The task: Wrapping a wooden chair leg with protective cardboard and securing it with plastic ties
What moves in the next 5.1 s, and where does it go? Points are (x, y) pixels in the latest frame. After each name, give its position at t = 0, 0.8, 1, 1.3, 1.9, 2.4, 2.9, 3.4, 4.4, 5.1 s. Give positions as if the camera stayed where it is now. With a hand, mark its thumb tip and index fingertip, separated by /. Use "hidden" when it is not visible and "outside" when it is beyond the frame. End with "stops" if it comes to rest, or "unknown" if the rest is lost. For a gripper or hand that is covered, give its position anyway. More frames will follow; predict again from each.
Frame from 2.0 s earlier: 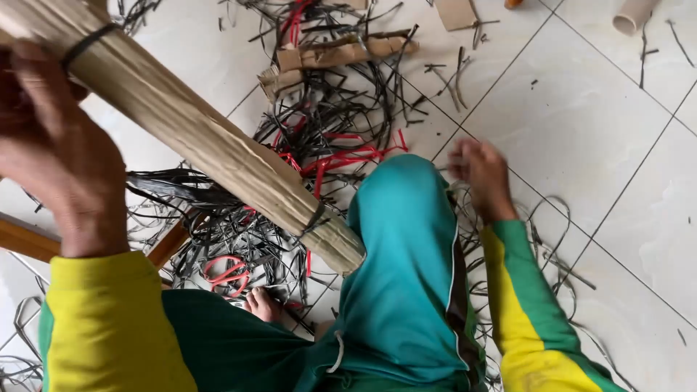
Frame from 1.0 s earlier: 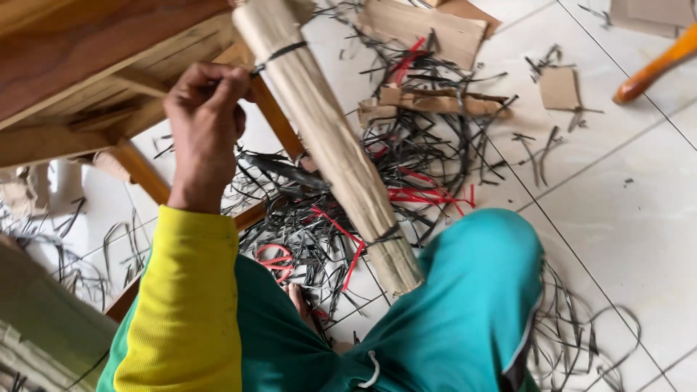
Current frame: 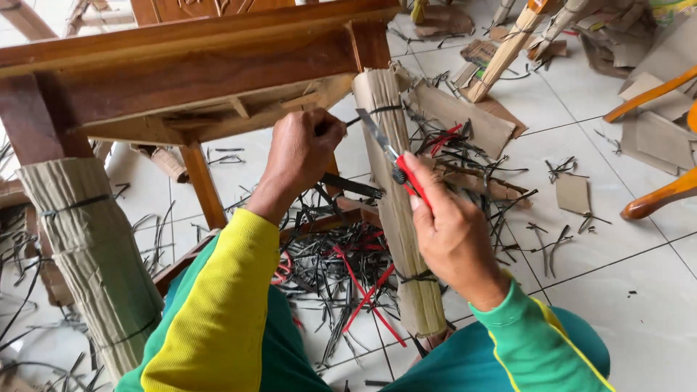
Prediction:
red utility knife: (401, 169) (349, 268) (340, 312) (360, 326) (359, 333) stops
length of black plastic string: (330, 182) (268, 162) (270, 157) (284, 166) (301, 199) (359, 174) (387, 185) (393, 189) (406, 192) (425, 194)
left hand: (339, 129)/(343, 134) (245, 81)/(252, 96) (251, 82)/(258, 96) (269, 88)/(277, 101) (309, 119)/(314, 131) (332, 134)/(352, 149) (378, 189)/(386, 184) (378, 195)/(395, 187) (344, 194)/(342, 191) (287, 179)/(290, 181)
right hand: (420, 201)/(411, 158) (350, 283)/(339, 285) (340, 323)/(334, 321) (367, 345)/(369, 337) (338, 238)/(352, 206) (372, 189)/(359, 189) (423, 167)/(405, 170) (436, 159)/(412, 172) (470, 155)/(462, 166) (549, 159)/(534, 173)

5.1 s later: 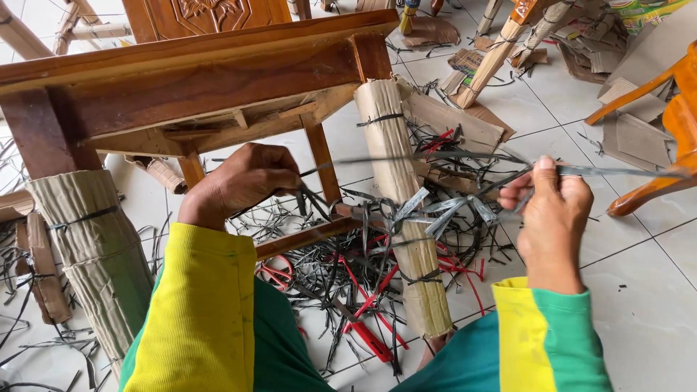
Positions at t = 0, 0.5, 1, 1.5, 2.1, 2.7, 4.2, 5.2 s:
length of black plastic string: (430, 196) (399, 213) (428, 223) (522, 245) (527, 276) (385, 214) (381, 196) (376, 192)
left hand: (297, 186)/(300, 188) (384, 225)/(385, 225) (385, 243)/(383, 244) (399, 209)/(398, 209) (480, 364)/(448, 375) (368, 165)/(380, 174) (387, 173)/(387, 179) (371, 165)/(373, 164)
right hand: (545, 159)/(532, 173) (405, 214)/(405, 176) (472, 199)/(469, 207) (593, 189)/(558, 194) (511, 188)/(488, 199) (416, 201)/(398, 217) (403, 186)/(391, 163) (387, 193)/(377, 165)

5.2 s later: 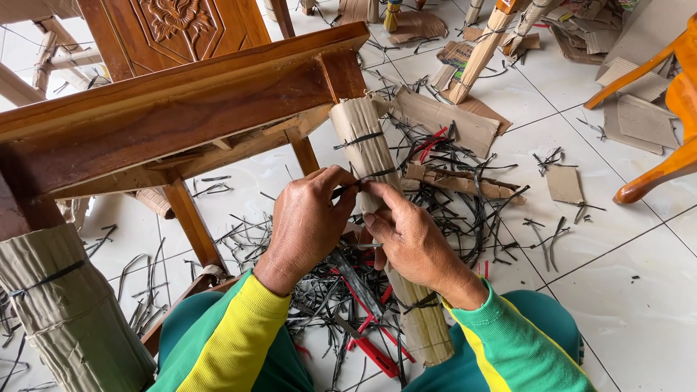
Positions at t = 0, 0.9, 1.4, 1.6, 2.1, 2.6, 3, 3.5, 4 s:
length of black plastic string: (357, 218) (359, 224) (360, 220) (366, 220) (365, 222) (360, 229) (389, 222) (399, 210) (394, 221)
left hand: (349, 189)/(352, 187) (358, 188)/(357, 168) (350, 187)/(355, 166) (354, 202)/(350, 165) (374, 201)/(362, 157) (368, 195)/(353, 157) (377, 204)/(359, 160) (347, 195)/(357, 193) (346, 202)/(353, 202)
right hand: (369, 219)/(356, 188) (372, 203)/(377, 203) (380, 198)/(381, 200) (383, 206)/(380, 207) (381, 204)/(369, 210) (360, 220)/(361, 232) (391, 204)/(392, 216) (421, 180)/(420, 189) (429, 176)/(424, 187)

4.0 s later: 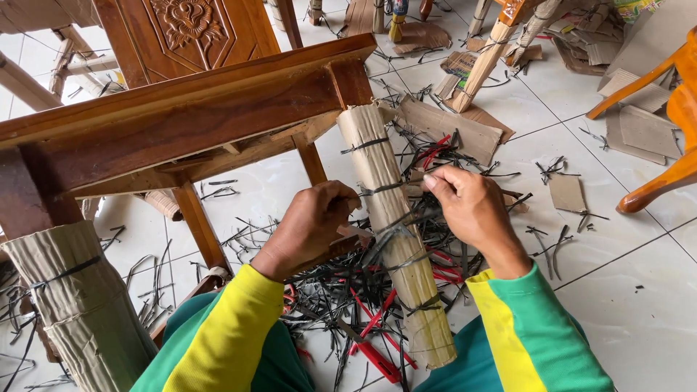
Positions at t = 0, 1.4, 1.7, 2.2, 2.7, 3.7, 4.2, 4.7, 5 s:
length of black plastic string: (397, 223) (359, 223) (411, 210) (394, 287) (357, 287) (360, 245) (360, 239) (362, 228) (368, 223)
left hand: (351, 205)/(357, 205) (356, 173)/(360, 192) (356, 169)/(365, 191) (359, 170)/(362, 185) (368, 181)/(367, 196) (380, 213)/(381, 218) (377, 209)/(373, 214) (385, 205)/(382, 201) (378, 201)/(377, 200)
right hand: (431, 180)/(427, 191) (354, 193)/(352, 216) (449, 122)/(438, 144) (397, 261)/(390, 283) (346, 268)/(368, 287) (385, 211)/(379, 210) (382, 217)/(381, 216) (393, 203)/(382, 199) (391, 207)/(381, 205)

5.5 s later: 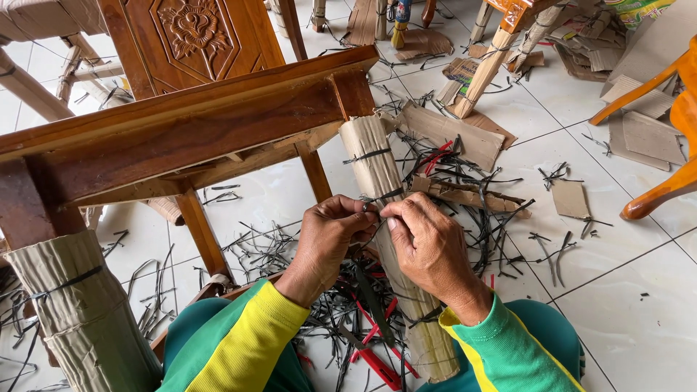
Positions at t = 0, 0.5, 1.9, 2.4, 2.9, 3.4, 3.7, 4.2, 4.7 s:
red utility knife: (371, 359) (371, 359) (371, 359) (371, 359) (371, 359) (371, 359) (367, 355) (363, 350) (367, 383)
length of black plastic string: (370, 234) (372, 233) (372, 234) (374, 203) (370, 203) (364, 241) (370, 206) (361, 206) (359, 208)
left hand: (374, 213)/(372, 212) (372, 212)/(372, 212) (376, 218)/(349, 185) (368, 207)/(363, 215) (355, 205)/(356, 211) (383, 200)/(360, 212) (374, 202)/(362, 203) (365, 206)/(362, 211) (364, 211)/(357, 218)
right hand: (393, 217)/(384, 214) (390, 219)/(382, 215) (387, 212)/(386, 206) (415, 184)/(412, 192) (420, 170)/(419, 175) (373, 231)/(378, 239) (337, 352)/(331, 349) (370, 373)/(373, 354) outside

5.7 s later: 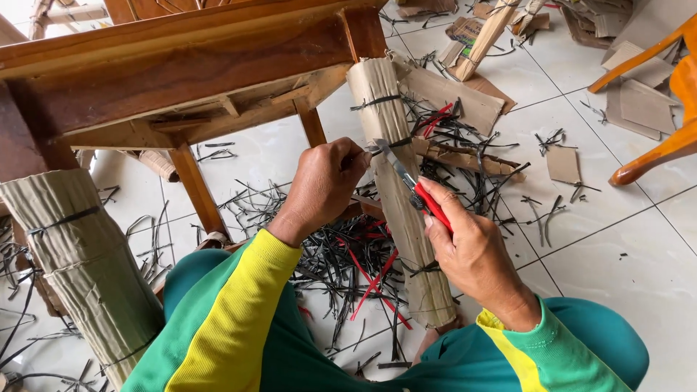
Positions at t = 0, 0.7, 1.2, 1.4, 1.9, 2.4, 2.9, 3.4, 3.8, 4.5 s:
red utility knife: (419, 191) (459, 178) (478, 262) (475, 269) (482, 278) stops
length of black plastic string: (365, 156) (319, 170) (313, 176) (317, 175) (320, 167) (316, 178) (367, 229) (419, 208) (404, 211) (414, 214)
left hand: (367, 155)/(352, 173) (328, 118)/(332, 133) (309, 112)/(320, 120) (306, 110)/(318, 117) (298, 102)/(314, 108) (289, 103)/(301, 102) (364, 167)/(369, 125) (366, 228)/(363, 242) (280, 227)/(283, 231) (404, 220)/(400, 229)
right hand: (431, 223)/(423, 181) (463, 203)/(458, 177) (474, 277)/(483, 272) (472, 287)/(485, 277) (558, 161)/(542, 165) (270, 234)/(267, 217) (402, 228)/(385, 251) (491, 187)/(483, 203) (521, 196)/(510, 217) (433, 196)/(438, 217)

